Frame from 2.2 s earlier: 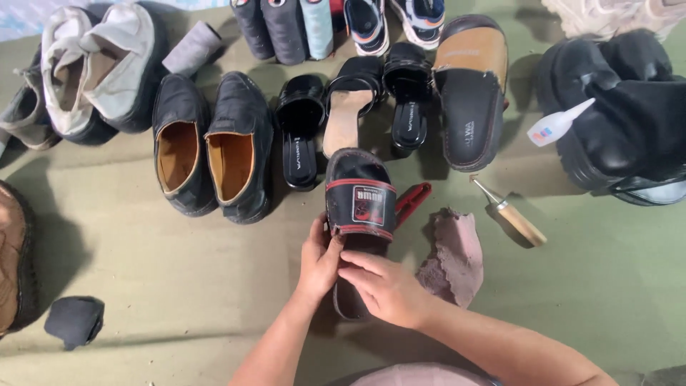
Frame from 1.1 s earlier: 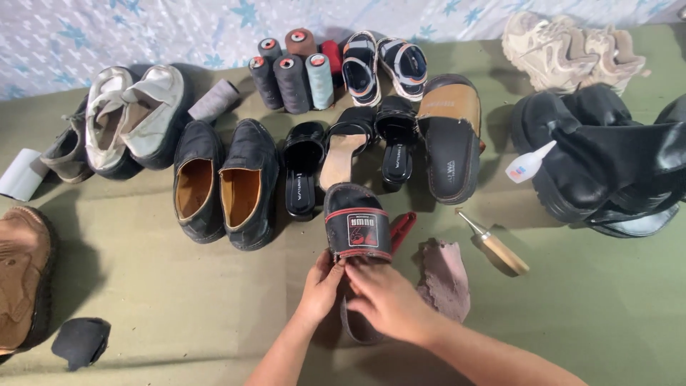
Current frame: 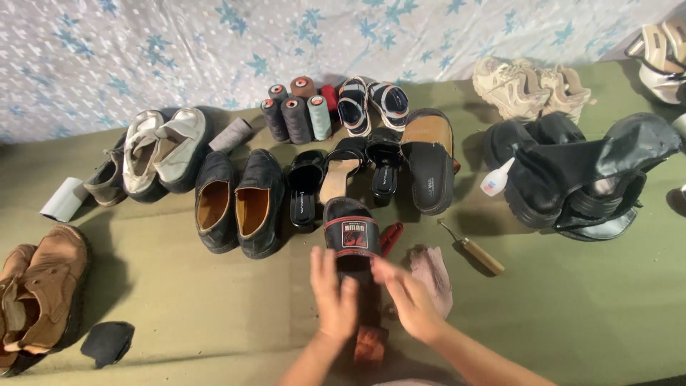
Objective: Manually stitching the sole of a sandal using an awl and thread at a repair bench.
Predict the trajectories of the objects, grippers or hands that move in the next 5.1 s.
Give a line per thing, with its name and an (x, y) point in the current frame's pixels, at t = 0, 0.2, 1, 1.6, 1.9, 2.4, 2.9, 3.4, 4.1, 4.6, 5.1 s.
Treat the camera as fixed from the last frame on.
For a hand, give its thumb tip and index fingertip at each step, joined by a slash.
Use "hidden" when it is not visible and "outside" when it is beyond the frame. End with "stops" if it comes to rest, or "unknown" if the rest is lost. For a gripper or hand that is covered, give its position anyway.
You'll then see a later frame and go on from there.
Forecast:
black slide sandal with tan strap: (430, 161) (430, 161) (430, 161) (428, 158) (450, 116) (446, 103) (450, 123) stops
large rust-orange thread spool: hidden hidden hidden hidden (425, 146) (425, 146) (424, 152) (423, 164) (367, 247) (300, 234) (274, 243)
left hand: (351, 281)/(335, 253) (329, 255)/(319, 233) (384, 359)/(400, 280) (332, 270)/(319, 244) (333, 269)/(322, 245) (333, 270)/(320, 248) (332, 266)/(320, 245) (329, 265)/(318, 246) (344, 257)/(347, 225) (315, 254)/(295, 229) (291, 259)/(265, 233)
right hand: (390, 278)/(377, 262) (348, 299)/(338, 263) (393, 344)/(359, 342) (434, 212)/(420, 190) (446, 138)/(457, 122) (433, 135)/(443, 98) (448, 136)/(428, 138) (452, 175)/(430, 169) (391, 238)/(358, 237) (482, 222)/(488, 241) unknown

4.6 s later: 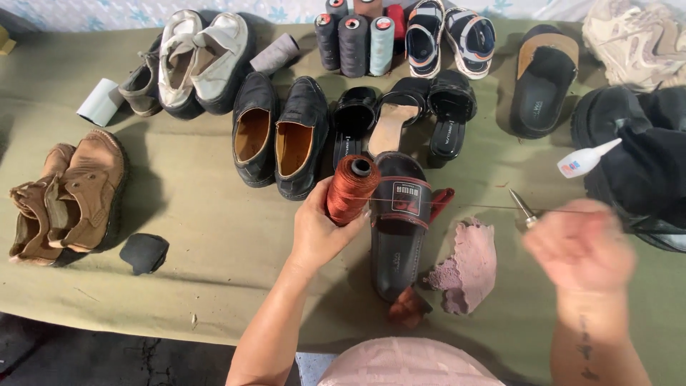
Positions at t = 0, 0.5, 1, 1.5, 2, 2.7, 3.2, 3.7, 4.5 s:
large rust-orange thread spool: (350, 190) (318, 191) (262, 196) (413, 221) (520, 210) (549, 203) (486, 219) (568, 165) (561, 113)
length of rust-orange thread: hidden hidden hidden hidden (355, 210) (272, 217) (272, 217) (347, 216) (285, 167)
left hand: (364, 215)/(345, 183) (333, 212)/(310, 179) (267, 182)/(255, 174) (373, 187)/(409, 193) (283, 179)/(322, 214) (122, 212)/(123, 211) (425, 261)/(440, 212) (369, 226)/(378, 237) (55, 217)/(73, 215)

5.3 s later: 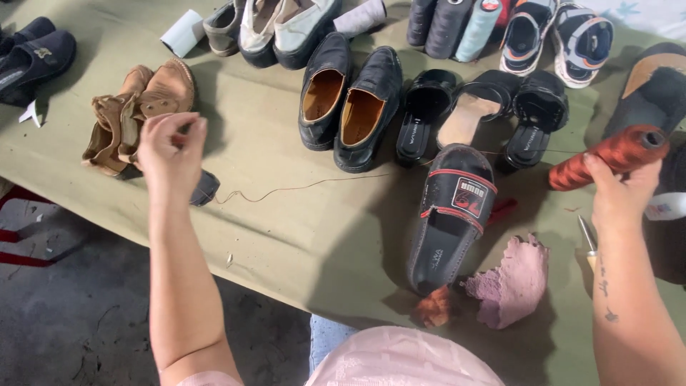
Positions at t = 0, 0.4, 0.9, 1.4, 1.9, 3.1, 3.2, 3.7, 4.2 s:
wooden-handled awl: (591, 250) (591, 250) (600, 261) (596, 236) (595, 262) stops
red thread snips: (503, 209) (503, 209) (503, 209) (503, 209) (503, 209) (554, 199) (548, 196) (543, 190) (541, 191)
length of rust-orange thread: (311, 184) (311, 184) (343, 180) (364, 179) (358, 182) (342, 183) stops
left hand: (201, 124)/(197, 117) (409, 152)/(409, 143) (556, 168)/(559, 151) (554, 172)/(546, 164) (542, 169)/(540, 161) (539, 160)/(536, 161) stops
right hand: (590, 156)/(632, 139) (598, 155)/(644, 134) (577, 275)/(602, 257) (574, 244)/(586, 229) (523, 242)/(527, 226) (568, 173)/(547, 183) (568, 169)/(546, 177) (567, 163)/(545, 170) (565, 166)/(544, 169)

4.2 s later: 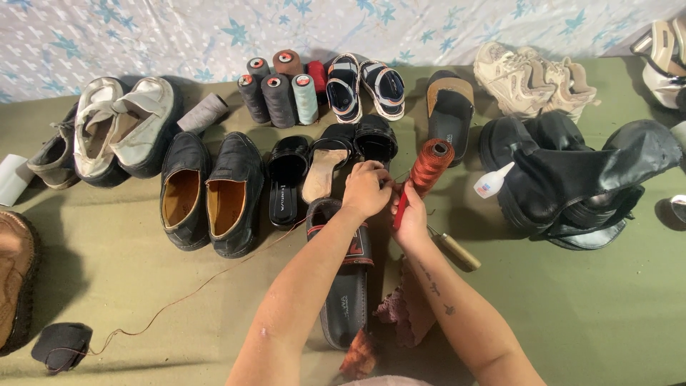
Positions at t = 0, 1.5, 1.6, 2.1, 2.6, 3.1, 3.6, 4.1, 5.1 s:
red thread snips: (401, 207) (408, 226) (413, 237) (395, 294) (383, 302) (382, 301) (386, 303) (398, 268) (414, 263)
length of rust-orange thread: (209, 280) (209, 278) (209, 279) (206, 278) (214, 276) (217, 273) (218, 272) (203, 281) (253, 285)
left hand: (391, 184)/(390, 185) (372, 168)/(378, 173) (356, 187)/(362, 191) (346, 259)/(350, 266) (350, 274)/(347, 289) (358, 278)/(353, 289) (360, 283)/(353, 296) (286, 256)/(291, 265) (154, 273)/(160, 277)
right hand: (409, 181)/(397, 189) (415, 205)/(394, 210) (419, 216)/(395, 217) (386, 275)/(370, 264) (377, 295)/(368, 292) (374, 295)/(370, 296) (376, 291)/(374, 307) (385, 269)/(388, 269) (472, 265)/(467, 262)

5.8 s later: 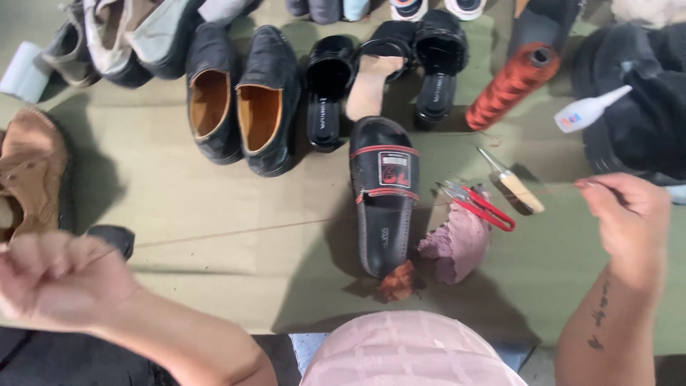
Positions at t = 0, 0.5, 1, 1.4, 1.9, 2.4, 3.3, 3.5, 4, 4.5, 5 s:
wooden-handled awl: (514, 186) (514, 186) (514, 179) (522, 161) (495, 157) (500, 166) (432, 222) (424, 222) (419, 223) (416, 219) (409, 213)
length of rust-orange thread: (322, 219) (309, 238) (280, 240) (263, 225) (285, 225) stops
right hand: (586, 187)/(580, 183) (580, 180)/(579, 180) (527, 173)/(539, 161) (512, 164)/(523, 151) (483, 162)/(497, 150) (489, 176)/(502, 156) (440, 231)/(433, 211) (425, 229)/(422, 213) (423, 231)/(423, 216) (421, 227)/(416, 214) (417, 223)/(408, 209)

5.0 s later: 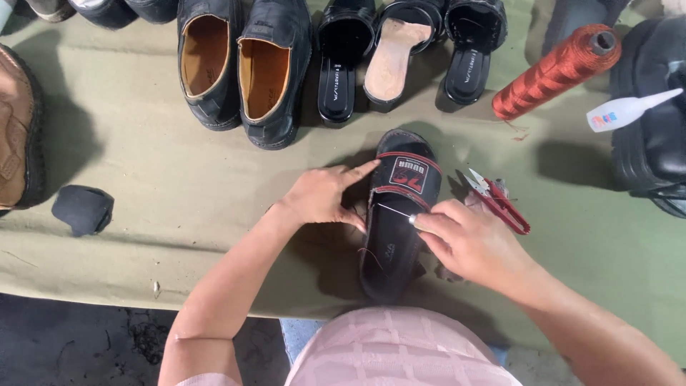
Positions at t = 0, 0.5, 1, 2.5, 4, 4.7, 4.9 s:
black slide sandal with red trim: (400, 212) (399, 204) (396, 202) (398, 214) (410, 225) stops
wooden-handled awl: (416, 220) (414, 217) (410, 213) (405, 217) (425, 233) stops
length of rust-orange thread: (367, 253) (367, 253) (367, 253) (367, 253) (315, 241) (307, 236) (309, 235)
left hand: (364, 234)/(375, 162) (364, 238)/(382, 165) (365, 238)/(383, 165) (368, 237)/(367, 169) (274, 220)/(269, 216) (259, 225)/(243, 231) (271, 234)/(253, 234)
right hand: (425, 235)/(418, 219) (419, 235)/(415, 221) (415, 227)/(412, 211) (405, 228)/(412, 215) (422, 245)/(443, 230) (425, 246)/(451, 231) (425, 243)/(450, 231)

